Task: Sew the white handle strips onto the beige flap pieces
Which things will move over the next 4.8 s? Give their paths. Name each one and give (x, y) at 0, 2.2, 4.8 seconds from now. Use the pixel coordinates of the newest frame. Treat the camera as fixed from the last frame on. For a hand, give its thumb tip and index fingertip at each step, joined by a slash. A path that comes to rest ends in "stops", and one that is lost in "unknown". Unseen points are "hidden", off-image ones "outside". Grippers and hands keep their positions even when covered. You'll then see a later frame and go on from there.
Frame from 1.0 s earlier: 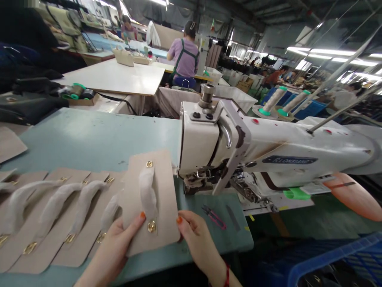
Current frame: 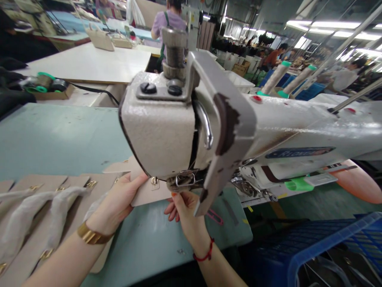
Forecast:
beige flap with wrapped white handle: (146, 179) (136, 172) (136, 218)
pink thread snips: (214, 216) (214, 216) (209, 208)
left hand: (156, 174)/(144, 181) (151, 189)/(154, 194) (136, 250)/(156, 237)
right hand: (174, 188)/(167, 204) (166, 189)/(158, 213) (211, 213)/(210, 205)

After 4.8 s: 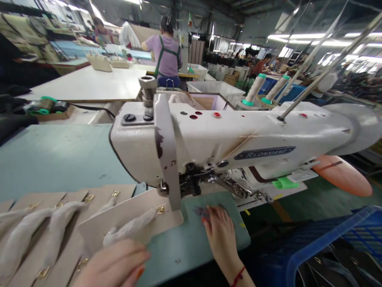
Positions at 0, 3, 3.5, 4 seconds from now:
beige flap with wrapped white handle: (131, 226) (116, 211) (115, 201) (120, 189)
left hand: (131, 258)/(150, 242) (154, 201)/(151, 196) unknown
right hand: (207, 218)/(206, 210) (169, 208)/(166, 231) (169, 201)/(167, 220) (168, 193)/(164, 208)

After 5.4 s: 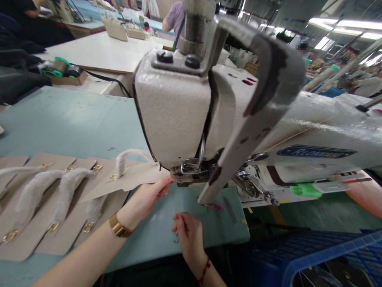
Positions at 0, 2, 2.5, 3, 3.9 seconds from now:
beige flap with wrapped white handle: (125, 177) (134, 225) (163, 239) (164, 234) (164, 228)
left hand: (172, 177)/(166, 188) (174, 174)/(168, 165) (170, 175)/(172, 176) unknown
right hand: (180, 216)/(171, 224) (165, 190)/(161, 204) (177, 193)/(179, 206) (175, 215)/(174, 229) (175, 206)/(176, 220)

